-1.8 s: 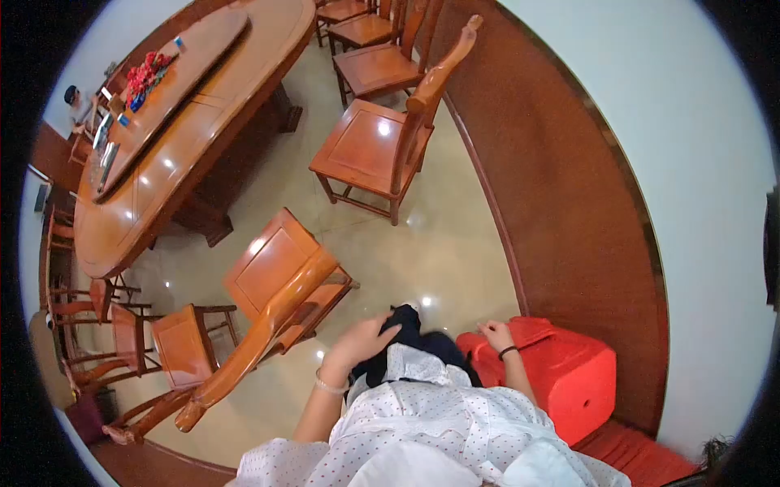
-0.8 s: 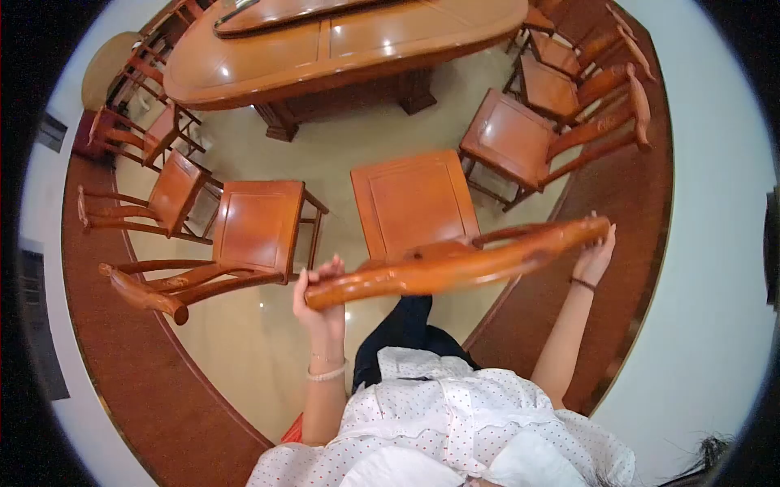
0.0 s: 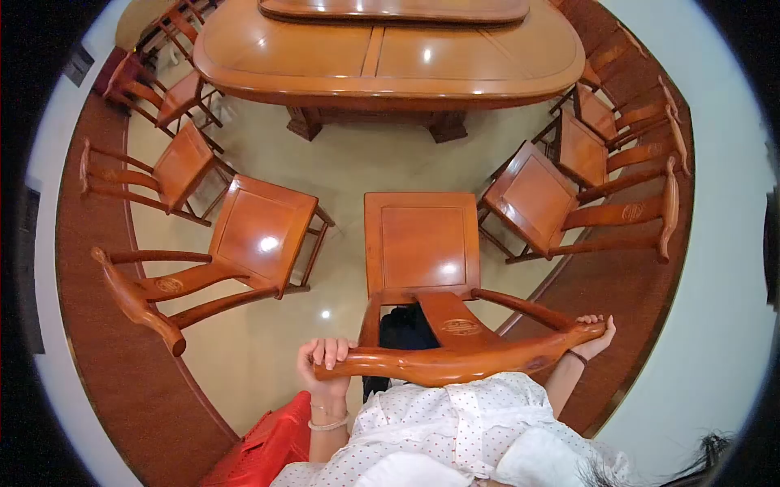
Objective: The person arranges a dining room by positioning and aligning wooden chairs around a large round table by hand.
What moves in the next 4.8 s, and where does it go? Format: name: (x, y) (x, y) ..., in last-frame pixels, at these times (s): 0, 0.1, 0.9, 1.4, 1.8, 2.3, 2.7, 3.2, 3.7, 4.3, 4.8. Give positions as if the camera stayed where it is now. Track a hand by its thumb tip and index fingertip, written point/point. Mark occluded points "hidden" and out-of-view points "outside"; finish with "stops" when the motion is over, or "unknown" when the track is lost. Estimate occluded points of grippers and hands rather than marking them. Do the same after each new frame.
wooden dining chair: (433, 286) (432, 280) (428, 177) (431, 168) (425, 164) (426, 148) (421, 133) (422, 136) (405, 142) stops
wooden dining chair: (238, 256) (238, 256) (238, 256) (238, 256) (238, 256) (238, 256) (238, 256) (238, 256) (223, 264) (217, 267) (200, 257)
left hand: (309, 339)/(313, 365) (305, 331)/(310, 357) (322, 76)/(320, 88) (330, 46)/(327, 55) (324, 47)/(323, 55) (319, 53)/(326, 57) (316, 231)/(323, 230) (209, 408)/(214, 405) (104, 272)/(105, 271) (115, 269)/(114, 273) (108, 268)/(110, 266)
right hand: (614, 316)/(602, 317) (614, 307)/(602, 308) (594, 129)/(583, 134) (582, 102)/(572, 108) (565, 89)/(570, 95) (507, 74)/(502, 79) (503, 79)/(507, 84) (413, 96)/(428, 85) (124, 325)/(132, 288) (123, 307)/(145, 299) (124, 287)/(142, 299)

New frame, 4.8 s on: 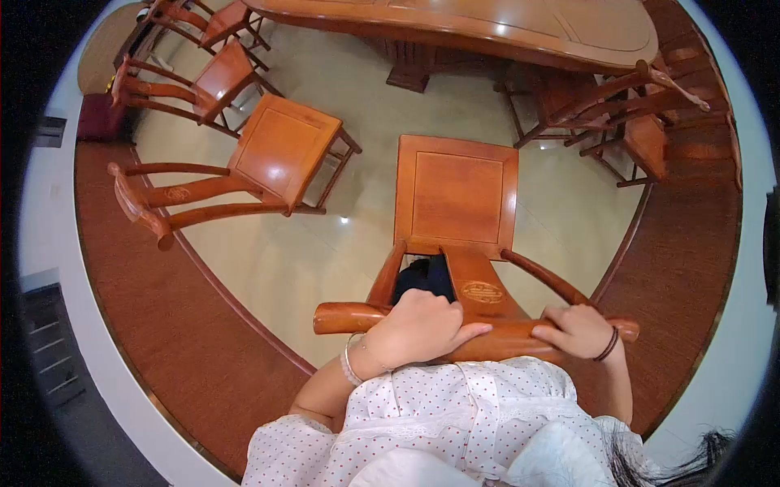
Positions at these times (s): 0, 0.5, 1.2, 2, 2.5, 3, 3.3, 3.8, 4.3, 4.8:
wooden dining chair: (463, 246) (458, 184) (477, 136) (473, 146) (469, 130) (471, 122) (475, 127) (452, 94) stops
left hand: (483, 332)/(434, 329) (489, 214)/(421, 212) (527, 23)/(471, 30) (532, 57)/(485, 59) (513, 24)/(480, 30) (495, 3)/(482, 13) outside/(481, 11) (316, 14)/(310, 14) (131, 252)/(129, 251) (113, 184)/(113, 181)
right hand: (531, 334)/(551, 328) (542, 232)/(556, 245) (567, 57)/(583, 84) (571, 71)/(584, 97) (556, 25)/(571, 55) (549, 7)/(565, 38) (549, 7)/(565, 25) outside (126, 216)/(127, 194) (136, 224)/(138, 190)

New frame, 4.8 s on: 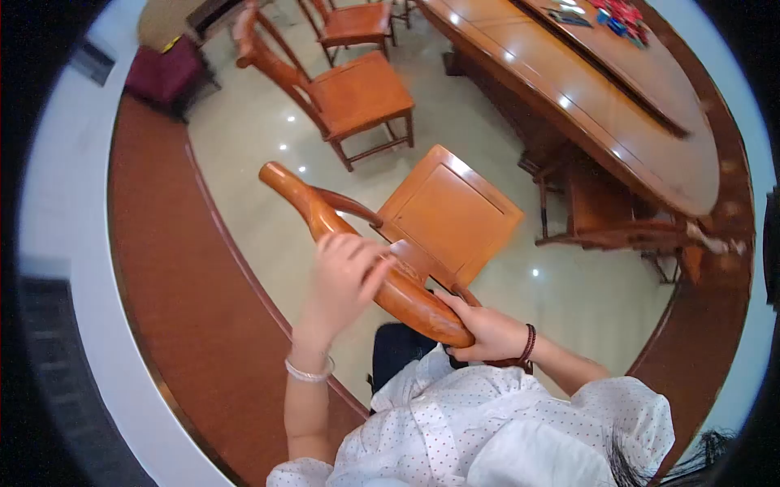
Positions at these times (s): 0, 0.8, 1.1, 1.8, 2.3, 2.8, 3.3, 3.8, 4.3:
wooden dining chair: (427, 243) (434, 250) (430, 248) (476, 193) (496, 169) (487, 166) (484, 167) (485, 153) (484, 157)
left hand: (388, 267)/(383, 258) (364, 239)/(333, 233) (359, 240)/(335, 236) (463, 117)/(433, 118) (491, 72)/(464, 79) (477, 63)/(454, 68) (485, 68)/(461, 70) (496, 58)/(471, 63) (499, 55)/(475, 59)
right hand: (452, 354)/(438, 289) (437, 336)/(451, 306) (437, 337)/(448, 304) (530, 210)/(533, 184) (562, 143)/(555, 124) (538, 135)/(538, 118) (545, 147)/(544, 127) (556, 132)/(553, 117) (558, 123)/(557, 105)

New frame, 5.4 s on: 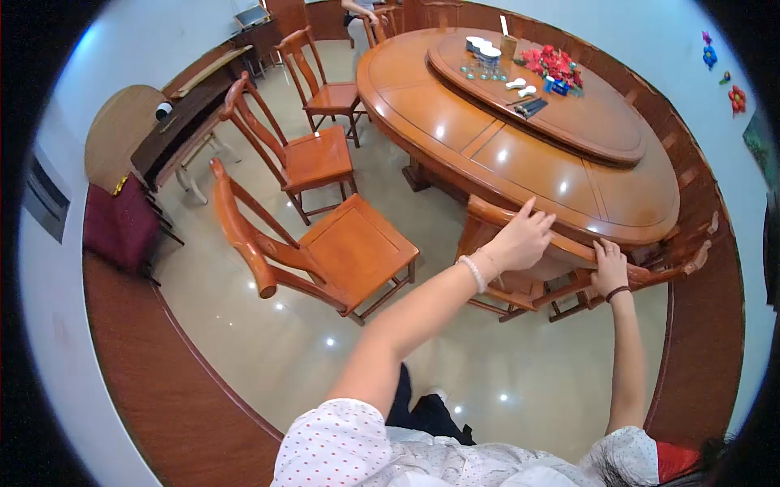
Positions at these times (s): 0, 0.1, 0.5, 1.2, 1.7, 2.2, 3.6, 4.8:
wooden dining chair: (530, 258) (530, 259) (493, 259) stops
wooden dining chair: (327, 253) (327, 253) (326, 255) (332, 248) (323, 260) (312, 261) (370, 188) (373, 182)
left hand: (537, 241)/(537, 230) (523, 245)/(525, 232) (259, 236)/(265, 230) (233, 195)/(236, 197) (236, 190)/(232, 196) (227, 190)/(222, 196) (323, 109)/(311, 117) (342, 105)/(331, 111)
right hand: (596, 270)/(595, 242) (578, 271)/(577, 235) (259, 246)/(276, 215) (244, 260)/(260, 241) (232, 250)/(251, 232) (228, 242)/(249, 230) (351, 146)/(357, 139) (377, 136)/(380, 130)

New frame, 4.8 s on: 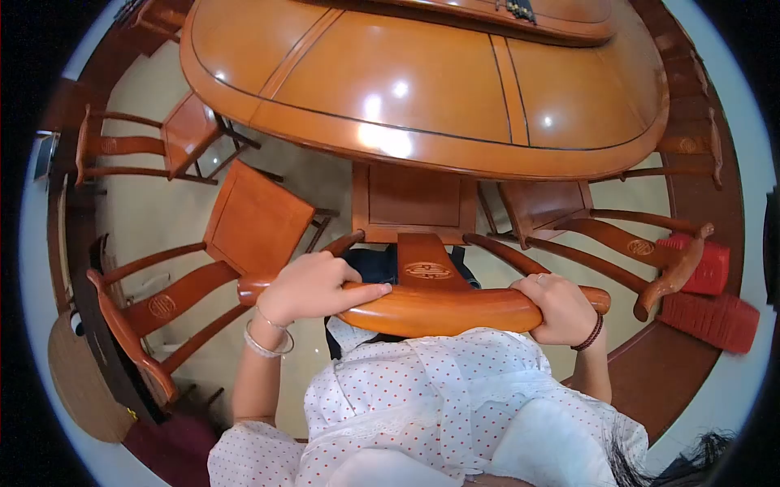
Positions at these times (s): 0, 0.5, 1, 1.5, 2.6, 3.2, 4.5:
wooden dining chair: (420, 250) (403, 246) (362, 221) stops
wooden dining chair: (232, 243) (232, 243) (232, 243) (225, 243) (222, 266) (214, 258) (224, 183)
left hand: (383, 293)/(348, 300) (378, 279)/(344, 284) (215, 430)/(216, 432) (161, 422)/(166, 424) (108, 297)/(111, 294) (106, 292)/(106, 288) (121, 150)/(123, 156)
right hand: (534, 318)/(517, 293) (523, 320)/(510, 287) (237, 376)/(217, 366) (150, 360)/(133, 334) (143, 359)/(137, 337) (139, 356)/(136, 336) (140, 209)/(145, 187)

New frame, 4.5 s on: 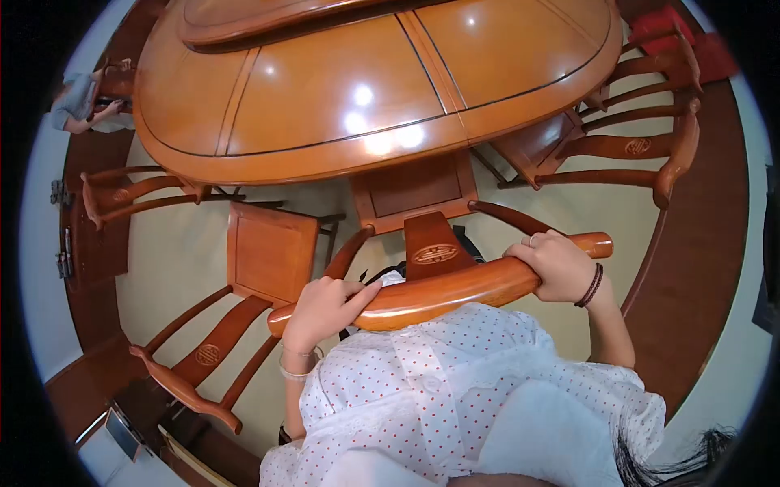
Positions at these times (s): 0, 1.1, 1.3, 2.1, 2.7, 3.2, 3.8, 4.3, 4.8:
wooden dining chair: (427, 237) (373, 226) stops
wooden dining chair: (253, 282) (253, 282) (248, 278) (246, 310) (228, 313) (203, 288) (175, 234) (154, 217) (111, 226)
left hand: (377, 288)/(363, 301) (256, 448)/(257, 450) (249, 454)/(249, 455) (155, 368)/(152, 363) (156, 364)/(152, 364) (140, 337)/(139, 334) (122, 250)/(122, 253) (122, 219)/(120, 227) (106, 208)/(107, 209)
right hand: (537, 279)/(512, 260) (242, 441)/(221, 426) (219, 424)/(200, 403) (214, 414)/(197, 390) (201, 407)/(197, 398) (188, 384)/(183, 374) (164, 295)/(161, 282) (157, 262)/(155, 249) (123, 265)/(115, 246)

